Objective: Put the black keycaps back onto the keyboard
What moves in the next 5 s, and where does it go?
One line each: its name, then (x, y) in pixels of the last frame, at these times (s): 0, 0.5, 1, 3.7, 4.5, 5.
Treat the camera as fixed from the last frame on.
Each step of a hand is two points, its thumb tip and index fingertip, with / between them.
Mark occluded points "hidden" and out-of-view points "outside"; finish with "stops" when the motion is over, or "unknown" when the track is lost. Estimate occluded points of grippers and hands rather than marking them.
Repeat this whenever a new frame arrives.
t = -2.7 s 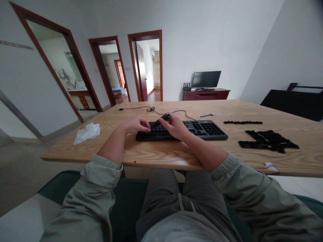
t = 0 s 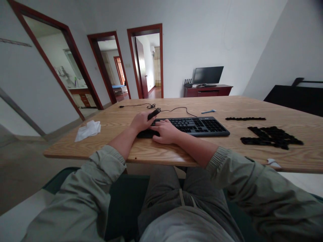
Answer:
black-handled prying tool: (153, 114) (152, 112) (150, 112) hidden (144, 96) (127, 110)
right hand: (153, 137)/(149, 130) (153, 138)/(148, 129) (152, 138)/(148, 129) (222, 120)/(220, 120) (233, 128)/(228, 127) unknown

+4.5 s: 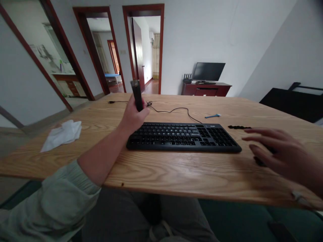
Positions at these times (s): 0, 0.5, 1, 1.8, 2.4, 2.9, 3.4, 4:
black-handled prying tool: (137, 96) (115, 112) (109, 113) (119, 121) (127, 123) (138, 109) (158, 121) (156, 125)
left hand: (148, 109)/(144, 106) (117, 116)/(117, 114) (116, 119)/(112, 119) (123, 124)/(116, 125) (128, 128)/(124, 129) (137, 119)/(137, 116) (152, 132)/(154, 127) (155, 134)/(154, 131)

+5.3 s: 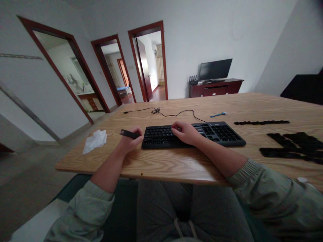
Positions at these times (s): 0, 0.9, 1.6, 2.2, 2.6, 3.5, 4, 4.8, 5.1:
black-handled prying tool: (130, 134) (131, 134) (139, 132) (157, 137) (162, 132) (170, 132) (168, 129) (167, 126) (166, 125)
left hand: (143, 137)/(141, 137) (141, 137)/(139, 136) (150, 135)/(147, 136) (151, 142)/(152, 137) (148, 141)/(150, 141) (150, 140)/(149, 138) (149, 140)/(149, 138) (150, 141)/(152, 136) (149, 141)/(152, 136)
right hand: (173, 130)/(172, 131) (173, 130)/(172, 131) (172, 131)/(171, 131) (150, 139)/(151, 138) (153, 134)/(157, 132) (166, 137)/(164, 133) (165, 136)/(160, 133) (166, 130)/(162, 130) (163, 129)/(160, 128)

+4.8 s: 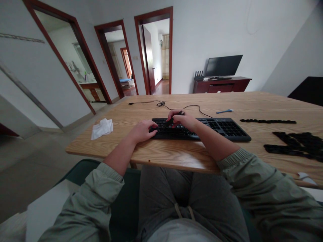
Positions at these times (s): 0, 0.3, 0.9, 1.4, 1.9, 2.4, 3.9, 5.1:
black-handled prying tool: (175, 118) (174, 117) (172, 123) (171, 115) (167, 116) (168, 113) (169, 120) (168, 123)
left hand: (156, 132)/(158, 128) (155, 132)/(158, 127) (155, 131)/(157, 128) (151, 128)/(157, 128) (156, 128)/(158, 124) (160, 125)/(161, 125) (158, 127)/(160, 126) (154, 129)/(156, 129)
right hand: (173, 121)/(169, 121) (171, 120)/(168, 119) (170, 126)/(165, 126) (165, 117)/(165, 114) (155, 119)/(160, 122) (159, 114)/(166, 117) (159, 128)/(160, 126) (160, 127)/(157, 123)

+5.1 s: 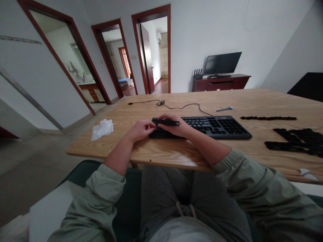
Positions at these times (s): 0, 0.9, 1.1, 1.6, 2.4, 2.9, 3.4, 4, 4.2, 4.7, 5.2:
black-handled prying tool: (168, 122) (167, 121) (165, 119) (159, 117) (170, 125) (169, 122) (169, 114) (159, 110) (158, 110) (155, 110) (147, 107)
left hand: (154, 129)/(156, 128) (154, 130)/(156, 130) (153, 130)/(155, 130) (155, 130)/(155, 130) (156, 132)/(156, 132) (161, 130)/(163, 124) (164, 128)/(162, 124) (162, 115)/(160, 119) (162, 113)/(160, 119) (159, 111)/(157, 118) (153, 107)/(153, 115)
right hand: (160, 126)/(157, 122) (157, 124)/(156, 122) (156, 122)/(155, 122) (154, 122)/(154, 121) (161, 130)/(159, 128) (164, 129)/(159, 126) (162, 116)/(164, 119) (165, 131)/(161, 128) (162, 134)/(158, 130) (161, 135)/(157, 130) (158, 128)/(155, 125)

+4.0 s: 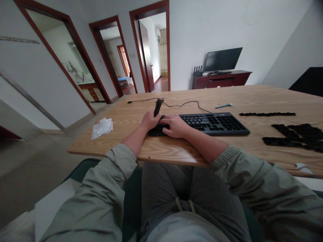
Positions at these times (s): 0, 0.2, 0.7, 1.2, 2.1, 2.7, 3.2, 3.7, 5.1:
black-handled prying tool: (157, 108) (156, 108) (153, 108) (145, 105) (128, 100) (133, 100) (137, 102) (137, 102) (214, 105)
left hand: (160, 113)/(158, 117) (160, 111)/(158, 117) (158, 109)/(156, 116) (151, 105)/(152, 113) (135, 99)/(138, 108) (140, 101)/(141, 111) (144, 103)/(144, 113) (144, 103)/(144, 112) (206, 114)/(203, 107)
right hand: (163, 129)/(159, 126) (161, 132)/(156, 128) (160, 133)/(155, 128) (156, 126)/(154, 123) (179, 123)/(174, 122) (238, 111)/(233, 110) (237, 114)/(232, 114) (237, 113)/(232, 114) (204, 108)/(201, 103)

